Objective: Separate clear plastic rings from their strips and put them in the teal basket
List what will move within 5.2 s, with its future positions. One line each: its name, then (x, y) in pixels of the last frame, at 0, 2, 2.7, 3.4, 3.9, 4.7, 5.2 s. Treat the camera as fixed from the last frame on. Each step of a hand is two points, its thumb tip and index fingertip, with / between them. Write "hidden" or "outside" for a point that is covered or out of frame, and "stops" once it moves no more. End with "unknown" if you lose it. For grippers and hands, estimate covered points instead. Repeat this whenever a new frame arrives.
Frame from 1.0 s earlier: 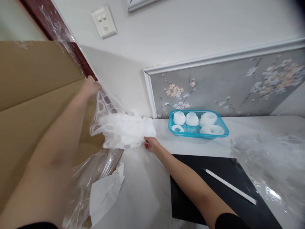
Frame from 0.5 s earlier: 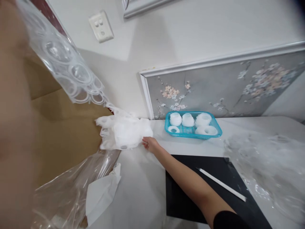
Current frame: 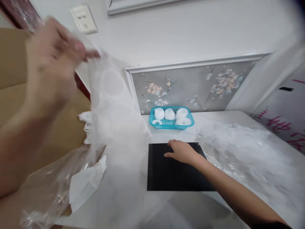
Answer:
clear plastic sheet of rings: (114, 102) (212, 176) (177, 155) (178, 164) (173, 158) (178, 160) (175, 159)
white-handled craft knife: hidden hidden (223, 120) (198, 148) (186, 164) (171, 154) (164, 154)
left hand: (93, 62)/(95, 62) (137, 152)/(134, 153) (148, 124)/(145, 126) (174, 166)/(175, 156) unknown

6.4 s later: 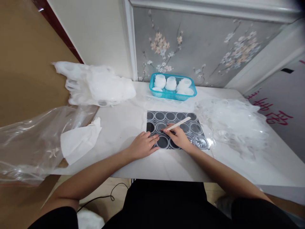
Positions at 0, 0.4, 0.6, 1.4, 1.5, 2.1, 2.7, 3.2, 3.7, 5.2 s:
white-handled craft knife: (176, 125) (165, 134) (193, 105) (191, 124) (190, 124) (294, 140) (202, 127) (190, 128) stops
left hand: (159, 148)/(159, 138) (159, 148)/(159, 139) (159, 147)/(158, 139) (148, 108)/(150, 110) (147, 105)/(150, 107) (234, 120)/(234, 111) (162, 129)/(162, 130) (162, 131)/(161, 133) stops
right hand: (164, 129)/(162, 131) (166, 127)/(162, 128) (180, 109)/(177, 111) (180, 126)/(177, 127) (181, 126)/(178, 127) (258, 128)/(247, 129) (185, 127)/(184, 129) (176, 127)/(173, 126) (176, 129)/(173, 129) (177, 129)/(174, 129)

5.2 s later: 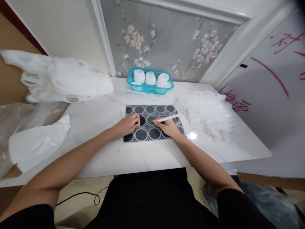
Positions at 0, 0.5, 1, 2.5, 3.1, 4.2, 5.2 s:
white-handled craft knife: (168, 118) (169, 118) (181, 98) (191, 101) (187, 119) (183, 106) (173, 110)
left hand: (140, 124)/(139, 126) (148, 136)/(151, 129) (149, 136)/(150, 131) (163, 135)/(158, 131) (174, 135)/(173, 127) (124, 110)/(122, 105) (124, 101)/(124, 101)
right hand: (155, 122)/(153, 122) (154, 121)/(153, 122) (169, 103)/(165, 103) (179, 109)/(174, 109) (177, 120)/(174, 121) (176, 110)/(174, 111) (175, 109)/(171, 107)

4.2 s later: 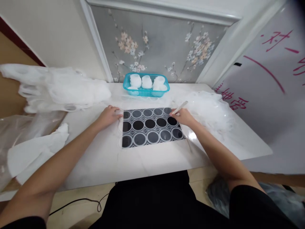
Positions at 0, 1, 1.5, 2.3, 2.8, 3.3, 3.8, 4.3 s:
white-handled craft knife: (179, 108) (171, 112) (167, 112) (138, 124) (155, 119) (155, 126) (155, 127) (152, 143)
left hand: (122, 115)/(119, 111) (121, 106)/(121, 107) (125, 119)/(125, 116) (127, 149)/(126, 144) (130, 147)/(129, 146) (141, 148)/(138, 145) stops
right hand: (173, 112)/(171, 113) (172, 111)/(168, 110) (160, 107)/(158, 106) (128, 136)/(126, 137) (142, 120)/(141, 121) (142, 134)/(140, 135) (142, 135)/(140, 136) (142, 139)/(138, 140)

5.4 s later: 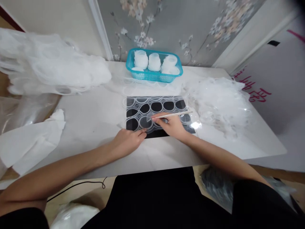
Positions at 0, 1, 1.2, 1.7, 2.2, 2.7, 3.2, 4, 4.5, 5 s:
white-handled craft knife: (172, 115) (164, 117) (164, 132) (179, 98) (278, 88) (222, 101) (178, 116) (187, 119) (192, 121) (185, 136)
left hand: (139, 136)/(143, 135) (140, 140)/(145, 136) (144, 140)/(147, 134) (145, 138)/(146, 134) (151, 142)/(151, 136) (159, 140)/(157, 133) (158, 140)/(158, 133) (168, 139)/(169, 131) (173, 135)/(171, 127) (173, 136)/(172, 129)
right hand: (155, 119)/(152, 119) (148, 125)/(146, 127) (149, 130)/(145, 131) (164, 95)/(160, 95) (241, 88)/(240, 84) (194, 104)/(190, 106) (162, 122)/(161, 124) (178, 122)/(175, 124) (179, 122)/(174, 125) (175, 126)/(170, 126)

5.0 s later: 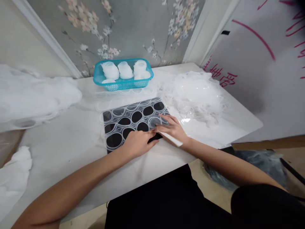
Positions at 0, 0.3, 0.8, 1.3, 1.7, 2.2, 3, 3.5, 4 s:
clear plastic sheet of rings: (136, 116) (136, 116) (137, 116) (138, 116) (139, 116) (138, 120) (133, 122) (131, 123) (131, 123)
white-handled craft knife: (169, 137) (195, 108) (182, 117) (187, 111) (226, 71) (178, 120) (129, 117) (119, 123) (121, 126)
left hand: (157, 141)/(156, 134) (158, 139)/(157, 133) (168, 137)/(165, 128) (170, 140)/(166, 128) (161, 153)/(162, 142) (118, 157)/(116, 153) (115, 153)/(115, 143) (115, 158)/(117, 147) (113, 157)/(117, 148)
right hand: (158, 130)/(153, 132) (178, 103)/(174, 104) (171, 121)/(167, 122) (177, 105)/(173, 105) (205, 78)/(205, 80) (171, 127)/(169, 129) (116, 132)/(115, 132) (108, 139)/(108, 140) (109, 140)/(108, 140)

